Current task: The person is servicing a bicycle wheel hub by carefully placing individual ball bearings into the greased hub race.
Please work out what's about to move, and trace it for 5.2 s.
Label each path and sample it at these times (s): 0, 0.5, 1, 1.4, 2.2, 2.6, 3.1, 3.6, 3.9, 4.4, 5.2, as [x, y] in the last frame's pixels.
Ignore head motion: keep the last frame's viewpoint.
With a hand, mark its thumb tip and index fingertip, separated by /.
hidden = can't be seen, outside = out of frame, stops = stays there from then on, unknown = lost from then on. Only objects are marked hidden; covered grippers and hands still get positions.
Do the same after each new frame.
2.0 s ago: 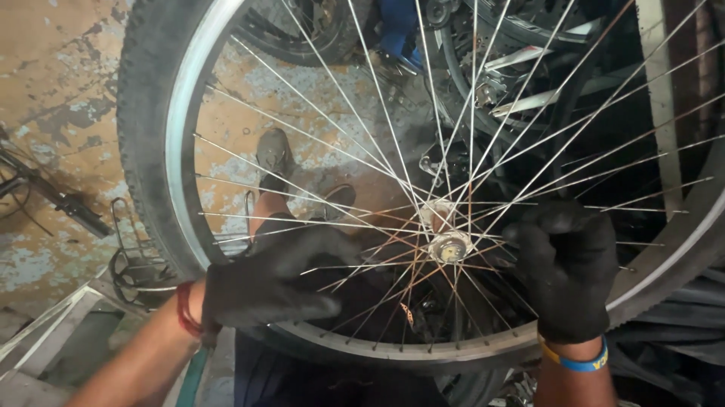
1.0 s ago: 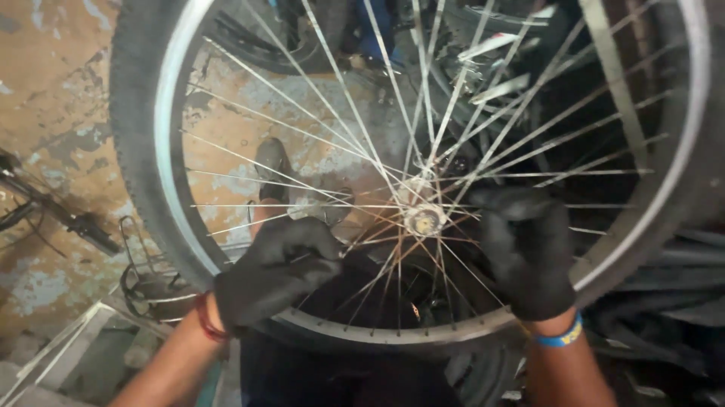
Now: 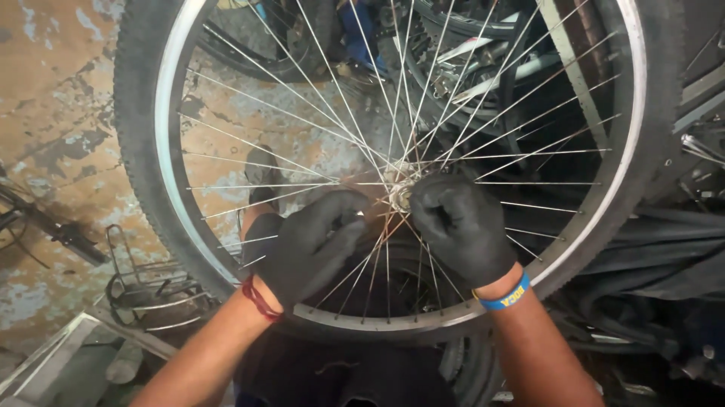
spoked bicycle wheel with silver rim and black tire: [401, 188] [401, 188] [401, 188] [401, 188] [401, 188] [402, 190] [405, 191] [393, 192] [401, 197] [276, 251] [146, 290]
left hand: [365, 219]/[366, 213] [362, 221]/[365, 212] [369, 225]/[370, 213] [371, 226]/[370, 212] [369, 226]/[367, 213] [405, 188]/[405, 171] outside outside [423, 110]/[407, 104] [295, 295]/[268, 259] [176, 315]/[169, 336]
right hand: [411, 196]/[420, 194] [419, 190]/[424, 183] [413, 192]/[422, 181] [461, 193]/[467, 182] [409, 196]/[424, 185] [474, 219]/[481, 212] [471, 223]/[465, 229] [458, 227]/[450, 227] [464, 232]/[458, 241] [348, 284]/[362, 269] [322, 175]/[320, 161]

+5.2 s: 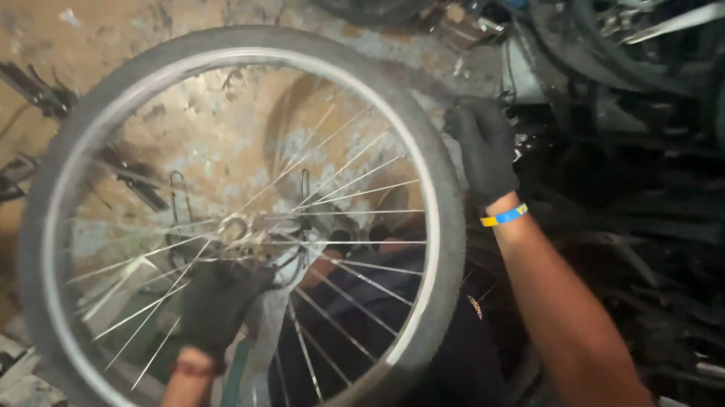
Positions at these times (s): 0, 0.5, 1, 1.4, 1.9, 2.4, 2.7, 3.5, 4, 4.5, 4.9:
spoked bicycle wheel with silver rim and black tire: [236, 231] [227, 165] [246, 147] [230, 181] [247, 153] [251, 148] [252, 149] [228, 176] [488, 233] [698, 170] [698, 177]
left hand: [271, 263]/[261, 287] [265, 186]/[250, 208] [270, 168]/[261, 187] [356, 219]/[338, 213] [271, 178]/[261, 192] [274, 171]/[264, 184] [274, 171]/[263, 185] [257, 202]/[242, 222] [480, 282]/[441, 289] [639, 268]/[569, 260] [641, 261]/[584, 277]
right hand: [458, 111]/[456, 94] [411, 144]/[407, 145] [376, 154]/[375, 153] [374, 153]/[376, 152] [377, 145]/[380, 148] [377, 146]/[376, 144] [378, 145]/[376, 142] [380, 118]/[389, 122] [603, 268]/[615, 259] outside outside

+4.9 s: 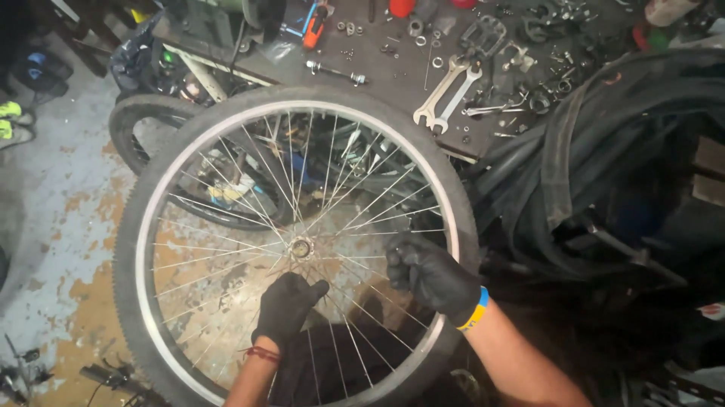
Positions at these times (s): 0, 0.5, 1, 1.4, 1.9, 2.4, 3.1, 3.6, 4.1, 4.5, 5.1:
spoked bicycle wheel with silver rim and black tire: [300, 248] [323, 249] stops
left hand: [327, 284]/[307, 305] [347, 282]/[331, 279] [330, 292]/[323, 279] [328, 282]/[329, 272] [334, 283]/[331, 275] [314, 258]/[312, 255] [320, 259]/[321, 249] [316, 246]/[314, 243] [314, 243]/[315, 242] [315, 246]/[317, 243] [317, 277]/[320, 254]
right hand: [401, 262]/[391, 247] [370, 251]/[366, 243] [341, 271]/[336, 264] [341, 276]/[334, 268] [341, 280]/[343, 273] [348, 262]/[348, 261] stops

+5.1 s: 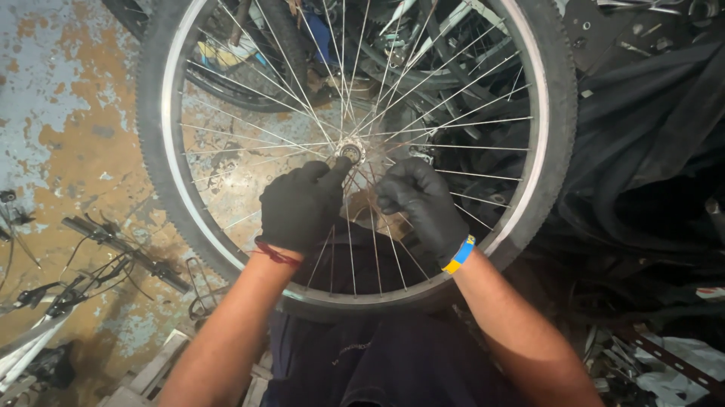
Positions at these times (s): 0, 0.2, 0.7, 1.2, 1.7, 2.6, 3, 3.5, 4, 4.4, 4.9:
left hand: [337, 189]/[346, 163] [338, 190]/[347, 158] [384, 162]/[393, 136] outside outside outside outside outside [329, 179]/[326, 177] [344, 177]/[341, 173] [344, 175]/[345, 166]
right hand: [380, 180]/[382, 179] [381, 181]/[383, 181] [480, 78]/[478, 67] outside outside outside outside outside/[585, 4] [419, 151]/[408, 149] [405, 169]/[396, 164] [375, 174]/[370, 169]

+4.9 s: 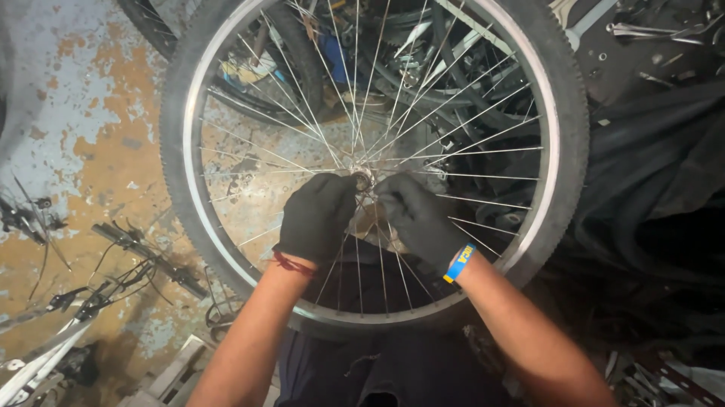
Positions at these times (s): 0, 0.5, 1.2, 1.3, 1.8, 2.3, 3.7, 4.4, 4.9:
left hand: [354, 195]/[356, 186] [355, 199]/[357, 185] [345, 199]/[355, 183] [342, 198]/[355, 183] [355, 188]/[347, 198] [344, 207]/[350, 190] [347, 205]/[351, 186] [344, 203]/[350, 189] [348, 196]/[350, 190]

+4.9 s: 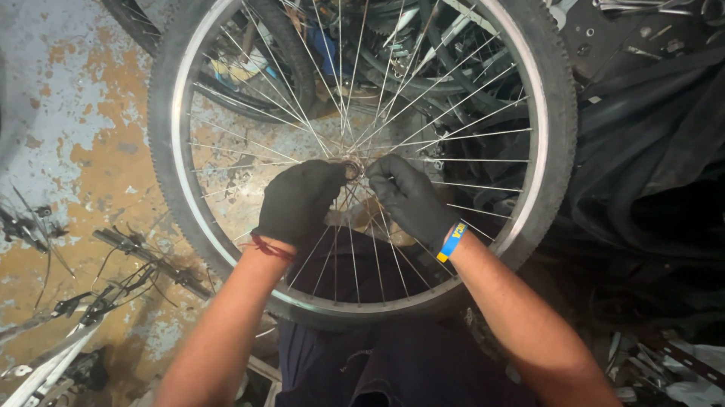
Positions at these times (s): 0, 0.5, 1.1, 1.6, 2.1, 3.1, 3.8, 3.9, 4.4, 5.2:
left hand: [339, 186]/[341, 181] [334, 198]/[343, 182] [340, 222]/[338, 201] [357, 202]/[356, 186] [377, 201]/[375, 185] [361, 199]/[359, 192] [366, 231]/[359, 212] [367, 236]/[357, 218] [350, 194]/[346, 181] [342, 194]/[344, 169]
right hand: [375, 177]/[370, 178] [376, 176]/[369, 176] [371, 178]/[367, 177] [362, 185]/[354, 189] [385, 195]/[372, 182] [369, 196]/[358, 187] [372, 216]/[363, 221] [370, 220]/[363, 227] [382, 192]/[373, 196] [381, 191]/[373, 195]

